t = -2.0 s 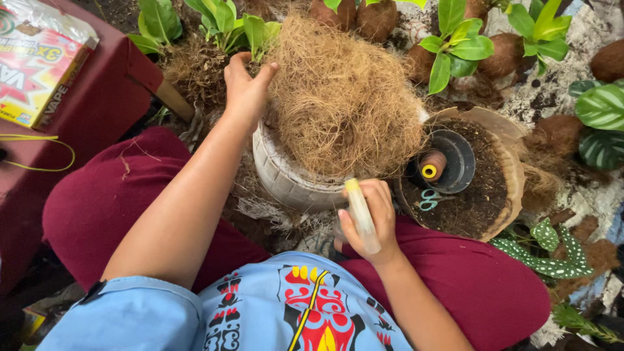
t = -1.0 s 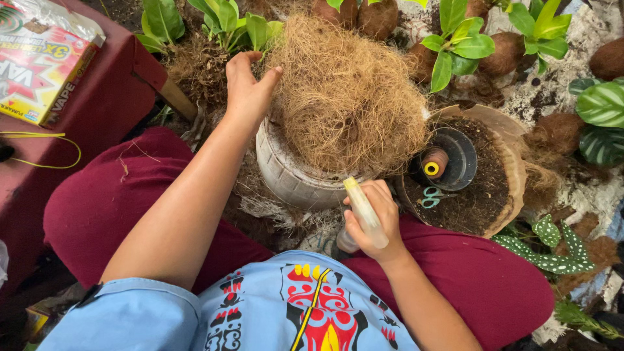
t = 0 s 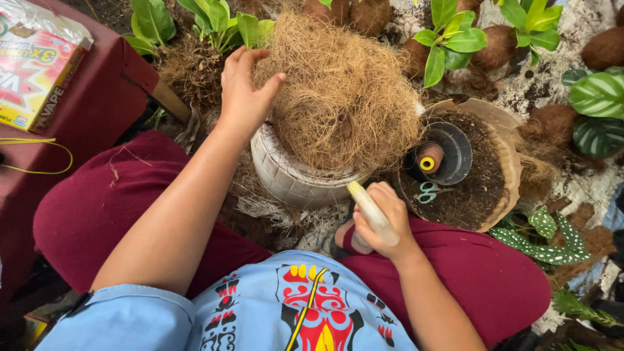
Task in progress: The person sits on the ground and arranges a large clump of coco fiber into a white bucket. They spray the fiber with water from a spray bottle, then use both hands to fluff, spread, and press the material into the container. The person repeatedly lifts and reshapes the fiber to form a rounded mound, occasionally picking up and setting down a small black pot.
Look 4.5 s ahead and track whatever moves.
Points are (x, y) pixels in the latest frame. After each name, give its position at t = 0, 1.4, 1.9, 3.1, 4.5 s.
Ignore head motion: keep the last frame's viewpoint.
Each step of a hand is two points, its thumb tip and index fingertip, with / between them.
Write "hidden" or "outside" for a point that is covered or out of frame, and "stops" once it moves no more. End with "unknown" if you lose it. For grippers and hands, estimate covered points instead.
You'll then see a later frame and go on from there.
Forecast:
clear spray bottle with yellow nozzle: (371, 218) (365, 205) (333, 207) (368, 211) (306, 188)
large clump of brown coco fiber: (339, 96) (337, 95) (331, 91) (329, 92) (305, 103)
left hand: (282, 77)/(266, 55) (305, 140)/(309, 124) (262, 86)/(247, 65) (329, 205)/(330, 181) (307, 207)/(310, 170)
right hand: (357, 215)/(360, 205) (352, 195)/(358, 185) (320, 201)/(324, 191) (359, 202)/(363, 194) (276, 207)/(302, 142)

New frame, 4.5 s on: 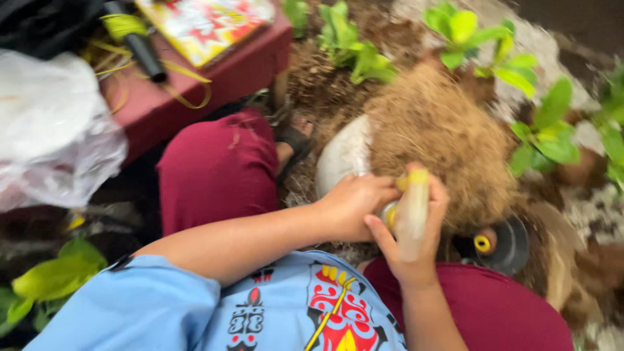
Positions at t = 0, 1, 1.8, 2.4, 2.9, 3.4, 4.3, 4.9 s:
clear spray bottle with yellow nozzle: (404, 214) (59, 40) (82, 35) (81, 33) (119, 45) (100, 43) hidden hidden
large clump of brown coco fiber: (439, 146) (412, 158) (407, 144) (409, 148) (408, 143) (415, 138) (407, 171) (414, 162)
left hand: (381, 232)/(397, 201) (110, 44)/(56, 34) (112, 47)/(59, 27) (83, 11)/(45, 17) (116, 15)/(73, 1) (257, 50)/(220, 23) (413, 124)/(397, 126) (419, 148)/(429, 127)
right hand: (367, 219)/(420, 176) (356, 208)/(374, 171) (356, 205)/(373, 169) (358, 205)/(373, 170) (355, 205)/(368, 169) (412, 184)/(417, 181) (431, 157)/(450, 137) (444, 161)/(456, 139)

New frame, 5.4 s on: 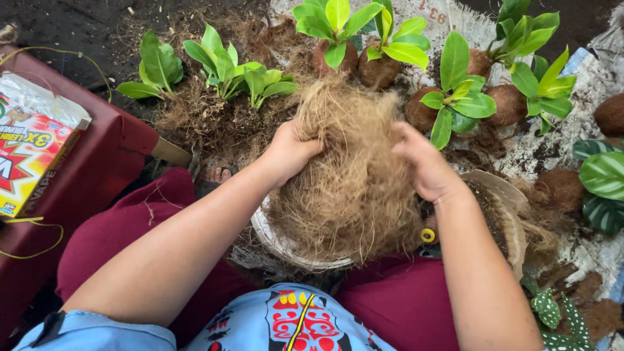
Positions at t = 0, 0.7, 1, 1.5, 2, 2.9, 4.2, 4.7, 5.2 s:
large clump of brown coco fiber: (343, 174) (354, 170) (342, 178) (346, 180) (353, 176) (346, 174) (337, 161) (333, 160) (329, 163)
left hand: (325, 146)/(334, 126) (325, 151)/(330, 124) (321, 144)/(331, 124) (328, 183)/(330, 160) (328, 165)/(331, 144) (339, 164)/(341, 142) (261, 108)/(282, 93) (133, 203)/(134, 185) (160, 306)/(162, 310)
right hand: (394, 149)/(384, 125) (401, 142)/(396, 126) (359, 184)/(358, 152) (369, 167)/(366, 138) (378, 161)/(383, 133) (369, 149)/(378, 122) (360, 156)/(385, 123) (354, 153)/(381, 122) (351, 157)/(381, 124)

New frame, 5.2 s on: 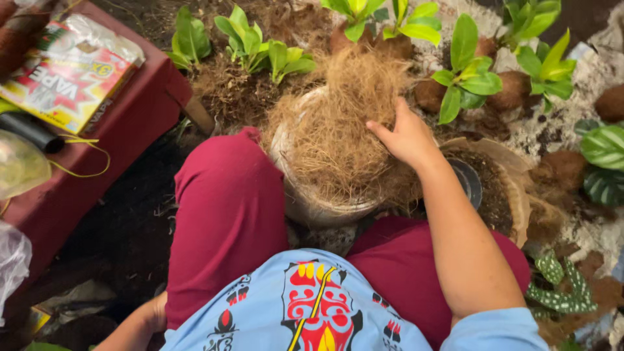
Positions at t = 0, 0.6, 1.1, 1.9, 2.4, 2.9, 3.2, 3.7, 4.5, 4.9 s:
large clump of brown coco fiber: (347, 129) (367, 123) (360, 128) (356, 144) (357, 143) (366, 138) (358, 139) (350, 146) (352, 137) (352, 136)
left hand: (177, 263)/(178, 270) (354, 136)/(328, 104) (344, 125)/(335, 99) (332, 111)/(318, 110) (345, 135)/(339, 123) (348, 111)/(322, 95) (352, 123)/(346, 108) (350, 129)/(340, 121) (331, 128)/(331, 110) (345, 119)/(335, 98)
right hand: (369, 123)/(399, 95) (385, 113)/(391, 90) (366, 139)/(399, 95) (405, 137)/(432, 100) (354, 144)/(365, 128) (385, 139)/(390, 124) (372, 143)/(370, 122) (348, 172)/(364, 139) (360, 156)/(369, 123) (355, 153)/(367, 122)

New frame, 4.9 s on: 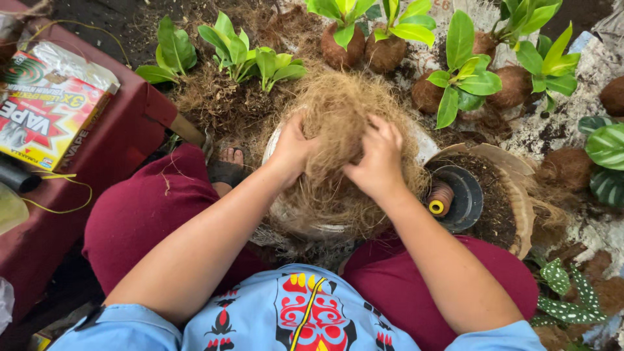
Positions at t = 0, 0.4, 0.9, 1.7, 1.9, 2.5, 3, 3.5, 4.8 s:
large clump of brown coco fiber: (339, 148) (363, 135) (351, 141) (320, 154) (301, 152) (311, 151) (356, 147) (315, 167) (323, 176)
left hand: (331, 131)/(320, 108) (299, 106)/(288, 92) (321, 147)/(282, 118) (309, 163)/(302, 141) (294, 162)/(294, 137) (289, 150)/(296, 134) (308, 152)/(305, 129) (311, 172)/(312, 157) (309, 175)/(303, 151)
right hand: (343, 165)/(355, 132) (405, 133)/(407, 114) (323, 207)/(328, 170) (337, 174)/(347, 137) (325, 170)/(335, 131) (336, 166)/(342, 130) (393, 159)/(412, 122) (334, 194)/(343, 151) (577, 188)/(585, 159)

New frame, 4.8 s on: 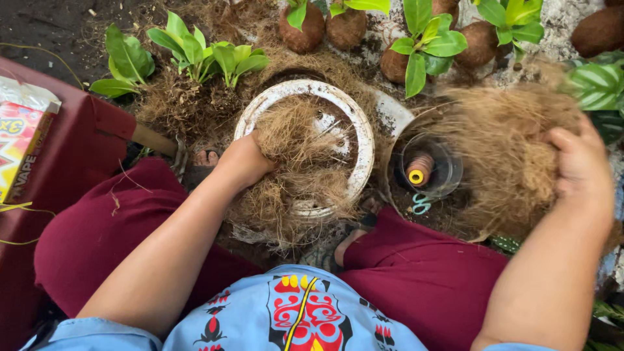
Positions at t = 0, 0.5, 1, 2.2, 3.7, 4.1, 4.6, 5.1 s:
large clump of brown coco fiber: (291, 164) (301, 163) (298, 171) (313, 150) (317, 141) (313, 124) (312, 127) (316, 120)
smaller tuft of brown coco fiber: (507, 156) (453, 176) (446, 178) stops
left hand: (276, 165)/(266, 141) (293, 170)/(274, 145) (301, 165)/(288, 144) (261, 137)/(250, 124) (274, 137)/(277, 128) (261, 124)/(256, 108) (277, 132)/(266, 111) (294, 157)/(297, 128)
right hand: (539, 134)/(544, 104) (456, 174)/(469, 147) (314, 201)/(334, 162) (346, 152)/(346, 133) (326, 157)/(330, 132) (336, 137)/(344, 113) (334, 143)/(342, 114) (313, 158)/(322, 130)

